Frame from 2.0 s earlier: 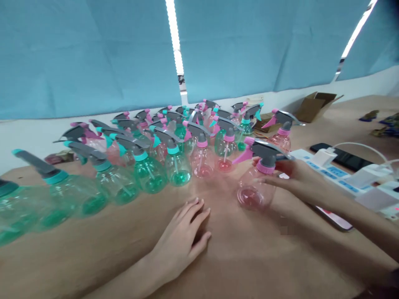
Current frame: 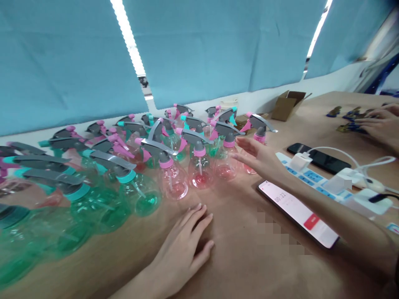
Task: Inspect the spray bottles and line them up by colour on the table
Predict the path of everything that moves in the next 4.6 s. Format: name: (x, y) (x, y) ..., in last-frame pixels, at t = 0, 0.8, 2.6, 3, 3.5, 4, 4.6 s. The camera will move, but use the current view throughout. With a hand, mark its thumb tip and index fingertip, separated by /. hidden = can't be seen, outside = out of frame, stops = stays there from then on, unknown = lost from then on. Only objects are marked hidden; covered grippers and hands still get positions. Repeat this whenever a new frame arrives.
pink spray bottle with grey trigger head: (257, 145) (252, 148) (211, 224) (210, 226) (211, 227) stops
left hand: (209, 242)/(213, 217) (241, 228)/(250, 216) outside/(184, 231) (183, 294)/(173, 233) (183, 294)/(178, 236) stops
right hand: (232, 156)/(235, 141) (260, 132)/(259, 136) unknown

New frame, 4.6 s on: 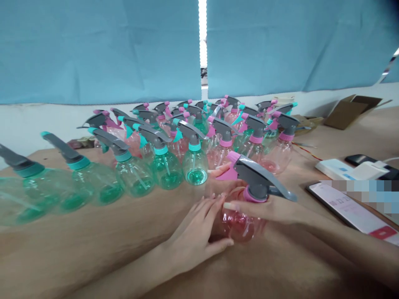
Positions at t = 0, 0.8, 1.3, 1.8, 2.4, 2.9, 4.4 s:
pink spray bottle with grey trigger head: (246, 211) (248, 210) (247, 208) (253, 195) stops
left hand: (231, 244)/(230, 200) (230, 242)/(228, 201) (228, 238)/(226, 199) (224, 231)/(221, 202) (225, 229)/(221, 202) unknown
right hand: (225, 206)/(222, 204) (237, 200)/(238, 210) (232, 194)/(232, 193) (235, 184)/(234, 176) (239, 181)/(239, 180) (242, 179)/(245, 184) (244, 183)/(244, 184)

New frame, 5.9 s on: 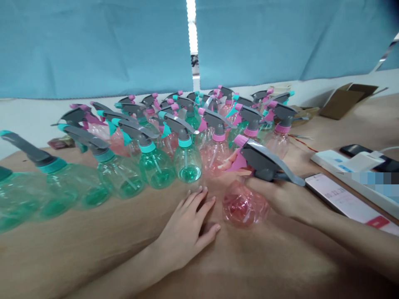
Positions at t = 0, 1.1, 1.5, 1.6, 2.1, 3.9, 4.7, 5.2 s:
right hand: (244, 186)/(242, 186) (241, 180)/(238, 183) (239, 179)/(237, 180) (239, 178)/(239, 182) (239, 179)/(237, 182) (242, 178)/(246, 184) (241, 178)/(243, 182) (238, 176)/(246, 187)

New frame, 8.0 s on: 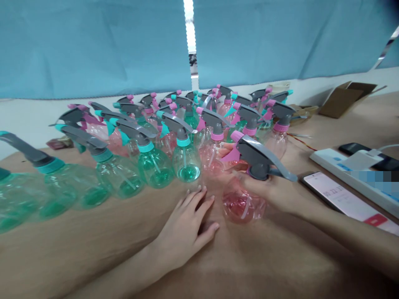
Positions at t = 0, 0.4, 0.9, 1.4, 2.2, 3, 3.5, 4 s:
right hand: (240, 176)/(249, 179) (239, 176)/(257, 180) (242, 177)/(254, 182) (249, 176)/(262, 179) (238, 175)/(239, 175) (240, 175)/(257, 179) (241, 175)/(252, 177) (239, 174)/(248, 176)

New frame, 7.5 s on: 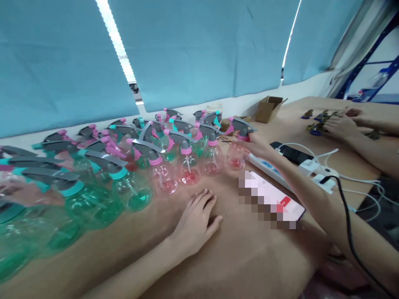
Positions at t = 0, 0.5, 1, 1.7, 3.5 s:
pink spray bottle with grey trigger head: hidden (234, 147) (233, 148) (228, 152) hidden
left hand: (220, 217)/(217, 199) (228, 205)/(225, 189) (229, 201)/(227, 188) (214, 222)/(217, 207) unknown

